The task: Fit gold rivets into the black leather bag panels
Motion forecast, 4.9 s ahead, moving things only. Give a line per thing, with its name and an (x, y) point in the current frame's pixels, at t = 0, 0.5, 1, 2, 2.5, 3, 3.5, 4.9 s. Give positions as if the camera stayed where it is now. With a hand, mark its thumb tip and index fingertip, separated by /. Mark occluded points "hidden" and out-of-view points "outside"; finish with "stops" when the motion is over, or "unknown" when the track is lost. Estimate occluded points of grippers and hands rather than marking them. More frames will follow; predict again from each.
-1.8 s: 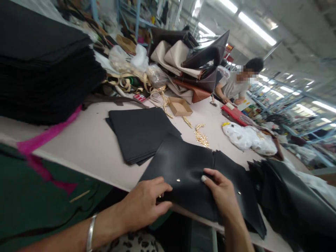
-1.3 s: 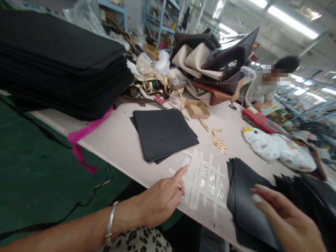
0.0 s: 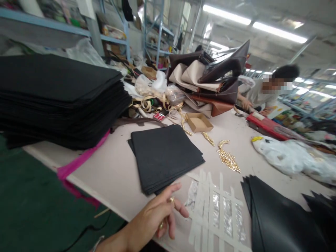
handful of gold rivets: (166, 213) (175, 208) (170, 223) (179, 219) (164, 238) (178, 220) (179, 217) hidden
left hand: (175, 198)/(180, 186) (178, 209)/(187, 217) (180, 210)/(184, 227) (180, 222)/(184, 239) (180, 218)/(186, 230) (183, 221)/(192, 211) (180, 219)/(189, 202) (175, 217)/(188, 209)

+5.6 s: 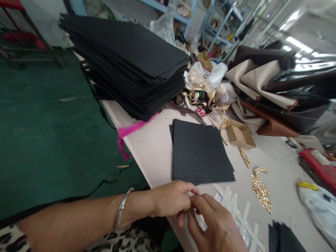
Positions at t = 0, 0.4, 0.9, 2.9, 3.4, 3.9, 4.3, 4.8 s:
black leather panel: (201, 150) (201, 150) (199, 164) (216, 222) (215, 223) (214, 225) (217, 227) (217, 227)
left hand: (184, 215)/(204, 205) (184, 197)/(198, 188) (174, 161)/(173, 153) outside/(217, 240) unknown
right hand: (193, 212)/(185, 208) (199, 191)/(193, 187) (195, 168)/(192, 167) (277, 218)/(268, 208) (248, 186)/(252, 185) (260, 206)/(252, 199) (226, 243)/(219, 239) (220, 235)/(214, 237)

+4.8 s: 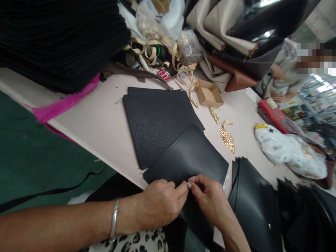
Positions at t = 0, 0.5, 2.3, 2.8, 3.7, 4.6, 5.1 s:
black leather panel: (188, 178) (186, 178) (267, 199) stops
black leather panel: (159, 125) (159, 125) (159, 125) (159, 125) (159, 125) (152, 149) (148, 158)
gold rivet: (187, 183) (186, 186) (264, 191) stops
left hand: (180, 203)/(187, 190) (179, 204)/(187, 194) (172, 200)/(189, 168) (154, 191)/(173, 155) (133, 159)/(149, 130) (130, 143)/(132, 147) unknown
right hand: (191, 182)/(187, 185) (192, 181)/(191, 183) (235, 214)/(236, 202) (168, 189)/(153, 185) (139, 153)/(130, 158) (155, 144)/(157, 146) (146, 154)/(148, 155)

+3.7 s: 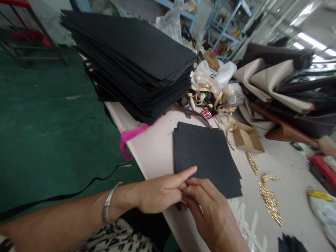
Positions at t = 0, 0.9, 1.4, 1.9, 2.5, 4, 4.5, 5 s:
black leather panel: (205, 161) (195, 190) (190, 198) (194, 206) (225, 208) (219, 225) (221, 229) (223, 233)
left hand: (184, 199)/(195, 168) (185, 182)/(180, 182) unknown
right hand: (189, 194)/(182, 196) (197, 184)/(196, 186) (191, 195)/(190, 194) (192, 206)/(194, 207) (249, 250)/(242, 241) outside/(278, 236) (266, 193)/(260, 191) (255, 186)/(260, 187)

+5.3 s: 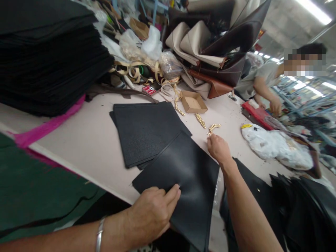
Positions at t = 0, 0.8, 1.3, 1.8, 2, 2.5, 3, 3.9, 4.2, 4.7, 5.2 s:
gold rivet: (208, 136) (180, 189) stops
left hand: (170, 220)/(180, 193) (171, 215)/(180, 196) (172, 214)/(179, 197) (172, 214)/(178, 200) (172, 213)/(180, 197) (172, 213)/(179, 198) (172, 208)/(179, 197) stops
right hand: (209, 141)/(208, 141) (183, 188)/(179, 191) (182, 185)/(180, 190) (183, 190)/(179, 192) (183, 189)/(179, 192) (182, 188)/(183, 191) (182, 188)/(180, 191) (181, 187)/(180, 193) stops

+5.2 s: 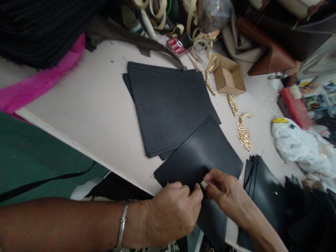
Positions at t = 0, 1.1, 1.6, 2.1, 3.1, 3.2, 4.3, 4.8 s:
black leather panel: (201, 174) (190, 169) (258, 195) (275, 208) stops
handful of gold rivets: hidden hidden (196, 220) (191, 235) (182, 190) (182, 189) (184, 172) (188, 188)
gold rivet: (202, 183) (192, 175) (239, 175) (279, 204) stops
left hand: (197, 208)/(202, 195) (185, 198)/(200, 194) (194, 230)/(229, 209) (208, 213)/(217, 185) (193, 194)/(190, 169) (193, 192)/(190, 168) (190, 180)/(190, 158) (192, 196)/(195, 190)
right hand: (205, 182)/(206, 188) (222, 147)/(230, 138) outside/(329, 214) (243, 247)/(243, 229) (177, 214)/(180, 206) (179, 214)/(181, 205) (189, 202)/(187, 193) (199, 194)/(195, 183)

